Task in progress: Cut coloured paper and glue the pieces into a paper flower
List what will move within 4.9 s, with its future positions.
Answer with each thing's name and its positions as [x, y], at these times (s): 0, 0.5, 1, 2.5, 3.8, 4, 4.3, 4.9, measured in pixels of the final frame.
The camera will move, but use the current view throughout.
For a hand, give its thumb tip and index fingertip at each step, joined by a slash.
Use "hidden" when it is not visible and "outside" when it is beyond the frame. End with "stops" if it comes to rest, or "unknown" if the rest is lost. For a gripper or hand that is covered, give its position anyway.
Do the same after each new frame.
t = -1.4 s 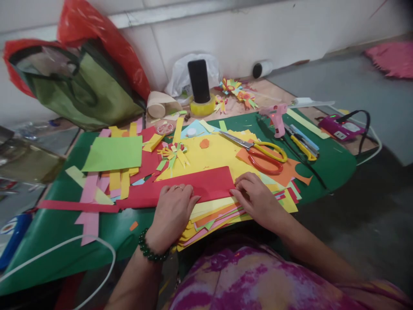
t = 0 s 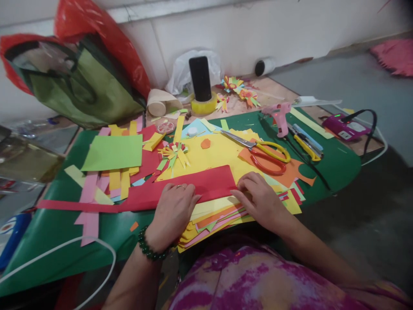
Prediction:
wide red paper sheet: [181, 185] [191, 189] [186, 191] [177, 193] stops
left hand: [198, 194]/[193, 200] [195, 206]/[191, 212] [157, 211]/[170, 206] [229, 218]/[231, 207] [230, 217]/[236, 207] [229, 219]/[236, 209] stops
right hand: [234, 189]/[239, 194] [248, 190]/[246, 195] [247, 193]/[239, 196] [232, 193]/[237, 197] [237, 195]/[237, 199] [235, 193]/[238, 198] [234, 193]/[238, 199] [233, 198]/[238, 196]

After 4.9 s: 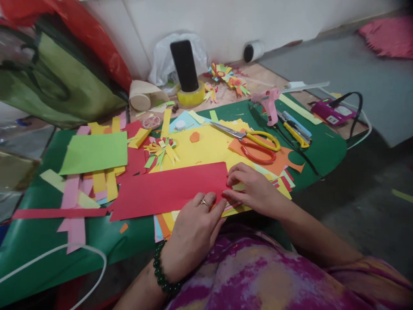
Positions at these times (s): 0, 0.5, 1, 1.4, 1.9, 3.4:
left hand: [221, 215]/[226, 204] [227, 221]/[227, 195] [226, 228]/[226, 202] [228, 221]/[226, 196] [227, 224]/[227, 200] [220, 226]/[224, 210]
right hand: [223, 191]/[229, 189] [227, 185]/[229, 190] [228, 186]/[227, 185] [225, 187]/[227, 186] [224, 189]/[228, 186] [214, 173]/[222, 173]

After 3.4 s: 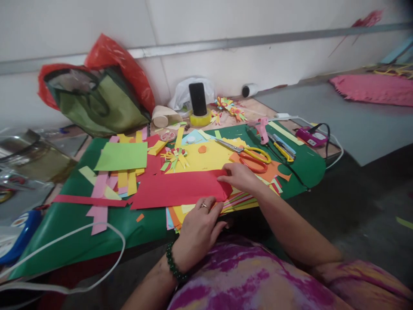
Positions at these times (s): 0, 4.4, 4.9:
wide red paper sheet: [181, 189] [174, 167] [165, 176]
scissors with orange and yellow handles: [243, 151] [267, 206] [241, 210]
left hand: [222, 219]/[225, 207] [200, 188]/[196, 192] [181, 202]/[180, 211]
right hand: [217, 177]/[225, 177] [282, 225]/[242, 197] unknown

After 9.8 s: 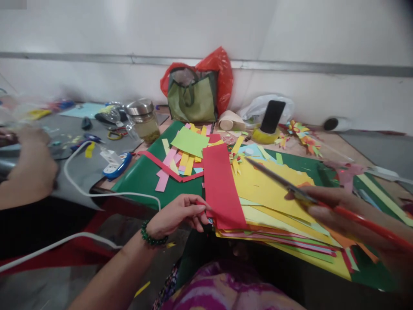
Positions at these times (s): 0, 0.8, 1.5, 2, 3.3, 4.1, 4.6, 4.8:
wide red paper sheet: [221, 186] [221, 186] [228, 158] [215, 152] stops
scissors with orange and yellow handles: [307, 198] [313, 191] stops
small red paper piece: [206, 209] [199, 167] [217, 169] [267, 154] [259, 171] stops
left hand: [211, 208]/[209, 212] [200, 165]/[202, 163] [218, 171]/[222, 162] [273, 153]/[261, 156] [265, 171]/[258, 177] [262, 173]/[258, 178] [258, 173]/[258, 178] [258, 174]/[257, 181]
right hand: [301, 205]/[284, 198] [252, 197]/[253, 186] [235, 161]/[233, 142] [270, 149]/[267, 143] [259, 171]/[262, 174] stops

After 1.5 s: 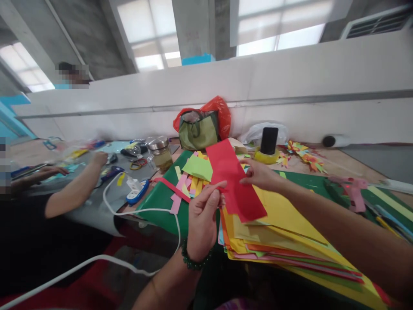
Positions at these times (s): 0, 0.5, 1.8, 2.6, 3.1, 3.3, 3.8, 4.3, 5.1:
wide red paper sheet: [233, 179] [222, 175] stops
small red paper piece: [221, 188] [264, 174] [263, 190] [263, 191] [262, 192] [262, 191] [264, 188] [264, 183] [267, 183]
left hand: [222, 189]/[225, 183] [267, 173]/[260, 176] [268, 190]/[263, 195] [266, 192]/[263, 197] [263, 192]/[263, 197] [262, 193]/[263, 200] [263, 187]/[259, 197] [264, 183]/[266, 191] [268, 184]/[268, 186]
right hand: [240, 182]/[236, 165] [267, 169]/[264, 165] [263, 189]/[267, 193] [263, 189]/[267, 195] [263, 190]/[267, 195] [263, 189]/[268, 195] [265, 185]/[267, 191] stops

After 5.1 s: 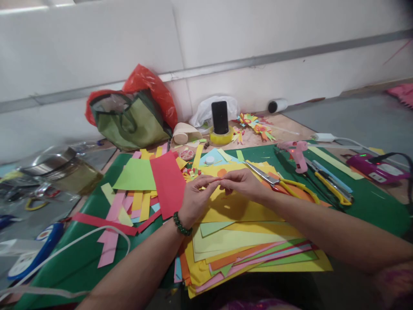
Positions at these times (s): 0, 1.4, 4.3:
scissors with orange and yellow handles: [279, 182] [279, 182] [283, 233]
left hand: [221, 182]/[222, 181] [221, 181]/[216, 185] [219, 187]/[214, 187]
right hand: [217, 182]/[221, 189] [217, 181]/[222, 186] [283, 254]/[263, 209]

